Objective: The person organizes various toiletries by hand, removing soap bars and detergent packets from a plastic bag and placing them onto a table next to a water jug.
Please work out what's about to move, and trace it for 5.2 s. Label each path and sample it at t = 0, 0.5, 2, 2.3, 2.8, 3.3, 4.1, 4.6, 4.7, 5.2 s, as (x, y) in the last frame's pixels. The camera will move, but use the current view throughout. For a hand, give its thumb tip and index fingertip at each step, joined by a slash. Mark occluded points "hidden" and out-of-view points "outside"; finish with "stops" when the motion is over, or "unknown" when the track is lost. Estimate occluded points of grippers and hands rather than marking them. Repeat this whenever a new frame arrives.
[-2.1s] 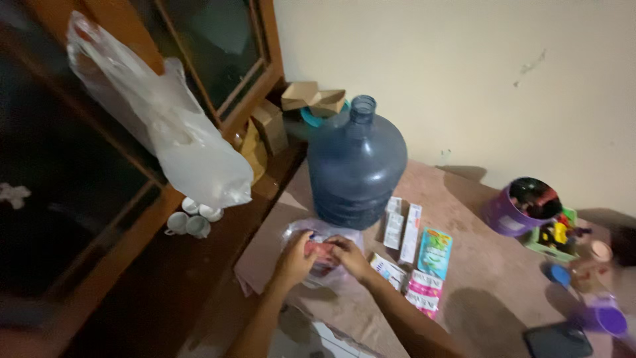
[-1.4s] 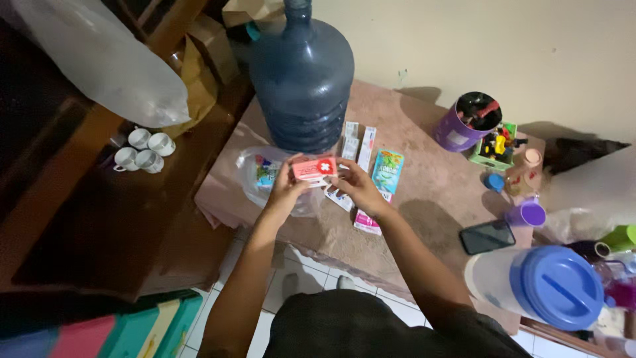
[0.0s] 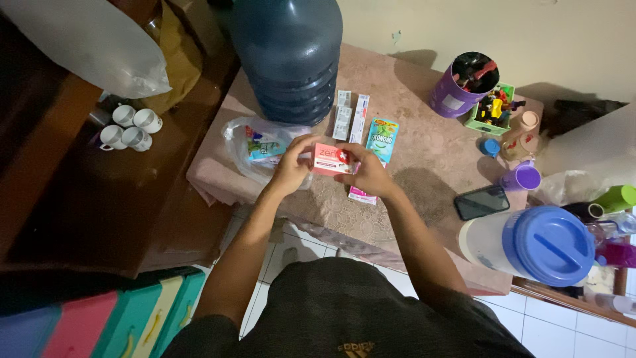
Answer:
red Zen soap box: (333, 159) (330, 179) hidden hidden hidden (325, 182) stops
blue and white Nuvo soap bar: hidden hidden (248, 127) (250, 133) (241, 139) (266, 150) (300, 150) (311, 150) (313, 152) (328, 154)
left hand: (307, 165)/(318, 142) (279, 160)/(281, 153) (256, 141)/(245, 122) (253, 141)/(246, 124) (253, 152)/(249, 137) (273, 155)/(275, 149) (305, 159)/(297, 136) (309, 154)/(300, 139) (306, 151)/(302, 140) (316, 157)/(311, 144)
right hand: (336, 181)/(336, 147) (338, 189)/(338, 172) (264, 149)/(257, 134) (261, 152)/(257, 139) (262, 154)/(265, 145) (299, 162)/(293, 146) (319, 147)/(318, 139) (322, 167)/(326, 136) (323, 168)/(326, 137) (334, 170)/(340, 143)

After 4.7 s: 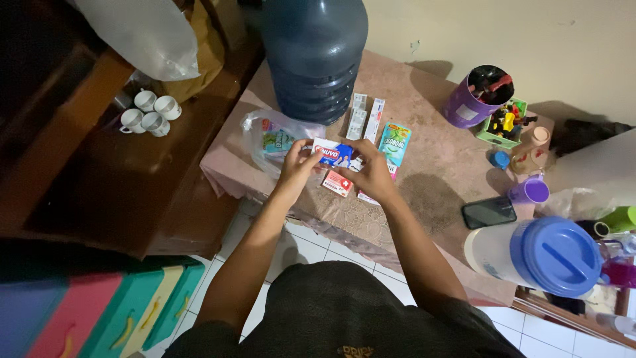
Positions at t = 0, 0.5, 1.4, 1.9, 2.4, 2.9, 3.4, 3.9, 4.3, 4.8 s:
blue and white Nuvo soap bar: (333, 154) (344, 158) (331, 179) hidden hidden hidden (339, 187) stops
turquoise Ekonomi dish soap pouch: (276, 140) (276, 140) (276, 140) (276, 140) (276, 149) (277, 149) (278, 148) (315, 161) (329, 148) (307, 134)
left hand: (320, 153)/(315, 142) (328, 160)/(323, 147) (286, 161)/(284, 157) (283, 143)/(281, 136) (281, 149)/(280, 142) (287, 159)/(287, 157) (291, 158)/(299, 160) (322, 159)/(322, 152) (324, 161)/(320, 147) (323, 149)/(314, 132)
right hand: (336, 171)/(342, 141) (346, 174)/(353, 148) (337, 176)/(346, 156) (290, 159)/(286, 149) (288, 158)/(288, 150) (286, 155)/(289, 149) (297, 182)/(298, 175) (319, 183)/(324, 160) (328, 170)/(337, 148) (312, 185)/(317, 152)

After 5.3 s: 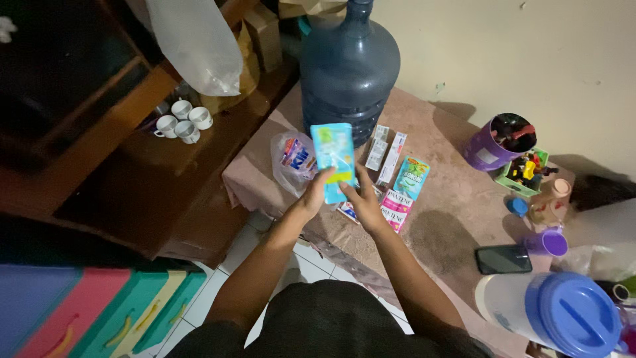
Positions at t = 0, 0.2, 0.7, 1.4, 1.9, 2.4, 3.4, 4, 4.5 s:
turquoise Ekonomi dish soap pouch: (335, 162) (341, 165) (340, 164) (367, 187) (417, 208) (433, 221) (424, 217) stops
left hand: (331, 168)/(345, 168) (337, 171)/(342, 164) (329, 168)/(332, 163) (360, 185)/(371, 182) (380, 206)/(377, 203) (391, 213)/(390, 214) (342, 178)/(338, 174) (284, 144)/(283, 141) (280, 153)/(271, 137)
right hand: (342, 186)/(348, 164) (338, 188)/(343, 169) (343, 189)/(347, 178) (375, 203)/(372, 196) (415, 218)/(419, 213) (435, 223)/(440, 221) (371, 182)/(371, 171) (307, 171)/(303, 164) (309, 183)/(305, 169)

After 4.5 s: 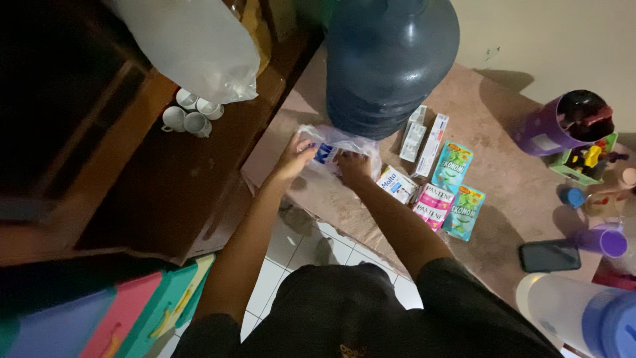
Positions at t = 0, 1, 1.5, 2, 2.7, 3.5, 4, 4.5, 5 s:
purple So Klin detergent packet: (326, 155) (378, 127) (355, 161) (409, 165) (421, 168) (438, 179) (375, 184) (357, 183) (358, 192)
clear plastic shopping bag: (335, 159) (340, 166) (343, 165) (346, 163) (346, 163) (342, 160) (297, 148) stops
left hand: (312, 150)/(300, 129) (346, 154)/(350, 152) (354, 185)/(360, 170) (396, 196)/(395, 178) (378, 182)/(392, 174) (362, 196)/(378, 186) (328, 179)/(337, 170) (321, 176)/(322, 158) (305, 159)/(296, 156)
right hand: (342, 176)/(337, 160) (398, 151)/(393, 138) (397, 200)/(410, 166) (415, 201)/(416, 188) (420, 196)/(428, 196) (434, 197)/(437, 195) (371, 200)/(377, 198) (367, 182)/(368, 174) (352, 177)/(363, 162)

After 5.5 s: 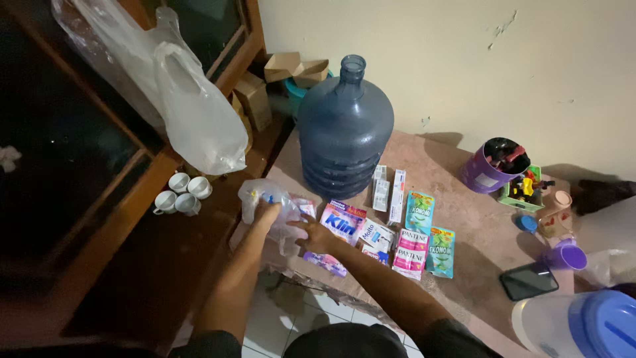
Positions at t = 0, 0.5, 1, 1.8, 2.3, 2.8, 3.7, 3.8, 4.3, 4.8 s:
blue and white Nuvo soap bar: (303, 208) (296, 211) (308, 217) (329, 219) (363, 215) (357, 216) (346, 209) (346, 213) (358, 215) (337, 223)
left hand: (283, 201)/(280, 204) (297, 200)/(301, 205) (311, 209)/(303, 203) (334, 240)/(322, 202) (367, 226)/(351, 207) (358, 220)/(356, 210) (338, 213)/(327, 195) (334, 208)/(321, 194) (350, 220)/(348, 214) (347, 231)/(341, 227)
right hand: (298, 243)/(287, 221) (303, 221)/(306, 209) (314, 224)/(312, 202) (333, 222)/(324, 217) (375, 226)/(364, 209) (381, 218)/(367, 212) (364, 214)/(363, 211) (361, 220)/(362, 218) (376, 214)/(375, 204) (386, 227)/(385, 222)

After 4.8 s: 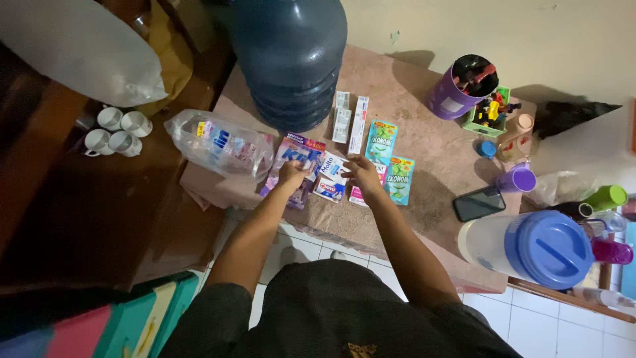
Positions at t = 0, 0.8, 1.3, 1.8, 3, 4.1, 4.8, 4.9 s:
blue and white Nuvo soap bar: (298, 162) (327, 185) (322, 187) hidden hidden hidden hidden hidden
clear plastic shopping bag: (221, 144) (221, 144) (221, 144) (221, 144) (218, 148) (217, 153) (233, 145) (234, 145)
left hand: (310, 170)/(304, 166) (317, 170)/(315, 165) (282, 155)/(281, 150) (220, 168)/(217, 167) (235, 188)/(235, 190) (217, 179)/(224, 178) (218, 169)/(224, 164) (217, 170)/(223, 167)
right hand: (347, 164)/(347, 159) (332, 198)/(335, 178) (310, 170)/(320, 143) (246, 168)/(240, 163) (252, 171)/(252, 155) (238, 153)/(235, 153) (251, 145)/(249, 152) (254, 147)/(251, 153)

